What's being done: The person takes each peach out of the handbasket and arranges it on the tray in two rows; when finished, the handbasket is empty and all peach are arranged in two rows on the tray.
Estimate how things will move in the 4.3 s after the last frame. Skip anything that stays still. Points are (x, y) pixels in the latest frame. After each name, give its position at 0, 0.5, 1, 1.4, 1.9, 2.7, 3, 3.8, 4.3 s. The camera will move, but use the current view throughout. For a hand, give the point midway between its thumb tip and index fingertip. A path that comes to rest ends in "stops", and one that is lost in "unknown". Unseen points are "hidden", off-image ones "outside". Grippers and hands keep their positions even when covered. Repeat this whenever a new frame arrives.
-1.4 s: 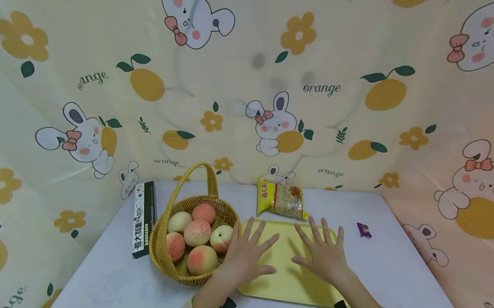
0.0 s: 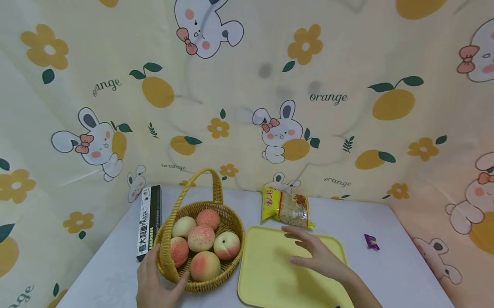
speckled pink and cream peach: (201, 239) (201, 239) (201, 239) (201, 239) (201, 239) (200, 239) (200, 239) (200, 239) (204, 229)
right hand: (290, 240) (282, 239) (260, 229) (232, 220) (205, 222) (199, 234) (199, 238) (200, 237) (204, 227)

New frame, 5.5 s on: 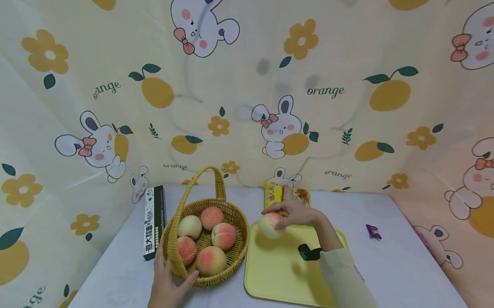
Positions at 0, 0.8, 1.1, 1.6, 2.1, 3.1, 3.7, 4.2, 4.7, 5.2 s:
right hand: (272, 221) (273, 226) (271, 228) (271, 228) (270, 227) (260, 214) (218, 234) (207, 251) (207, 261) (207, 262)

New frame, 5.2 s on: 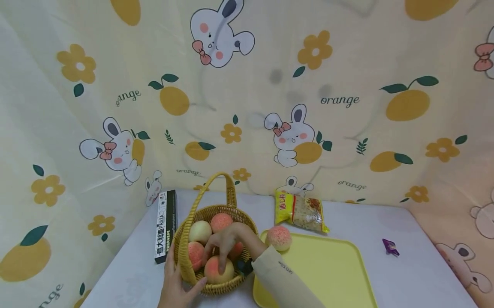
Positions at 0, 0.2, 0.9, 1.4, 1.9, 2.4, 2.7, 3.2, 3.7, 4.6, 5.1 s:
yellow peach with red blush: (219, 270) (219, 270) (219, 270) (220, 265) (232, 249) (249, 242) (262, 235) (290, 234) (308, 238) (312, 247) (311, 246)
right hand: (216, 268) (217, 268) (219, 272) (219, 263) (233, 243) (251, 236) (265, 230) (293, 228) (309, 231) (314, 241) (314, 240)

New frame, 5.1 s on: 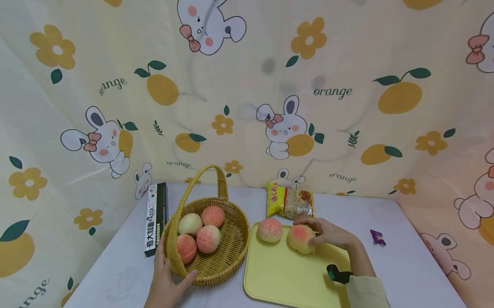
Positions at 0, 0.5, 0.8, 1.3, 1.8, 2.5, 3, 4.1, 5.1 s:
right hand: (304, 233) (304, 233) (304, 232) (305, 226) (294, 217) (248, 211) (218, 222) (208, 237) (213, 247)

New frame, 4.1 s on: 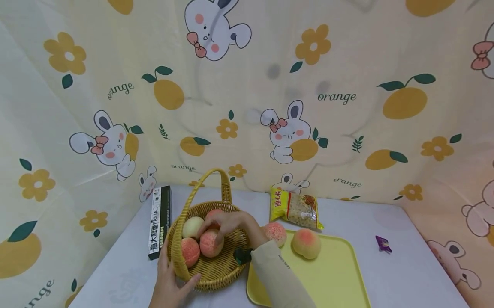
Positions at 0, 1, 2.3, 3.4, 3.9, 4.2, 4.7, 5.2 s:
speckled pink and cream peach: (211, 243) (218, 247) (215, 244) (236, 220) (262, 213) (279, 214) (315, 223) (330, 233)
right hand: (211, 241) (216, 251) (215, 242) (237, 214) (264, 208) (282, 210) (319, 218) (334, 227)

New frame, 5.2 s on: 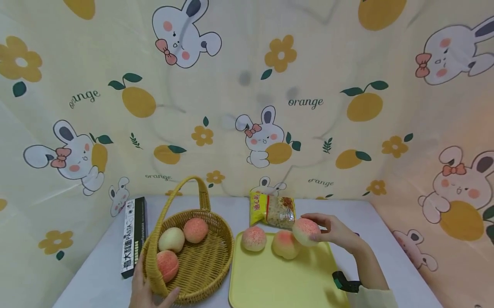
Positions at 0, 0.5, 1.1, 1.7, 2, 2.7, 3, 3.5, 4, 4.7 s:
speckled pink and cream peach: (306, 232) (312, 241) (315, 249) stops
right hand: (310, 225) (315, 233) (317, 242) (318, 241) (319, 241) (320, 238) (318, 229) (282, 216) (250, 215) (226, 215)

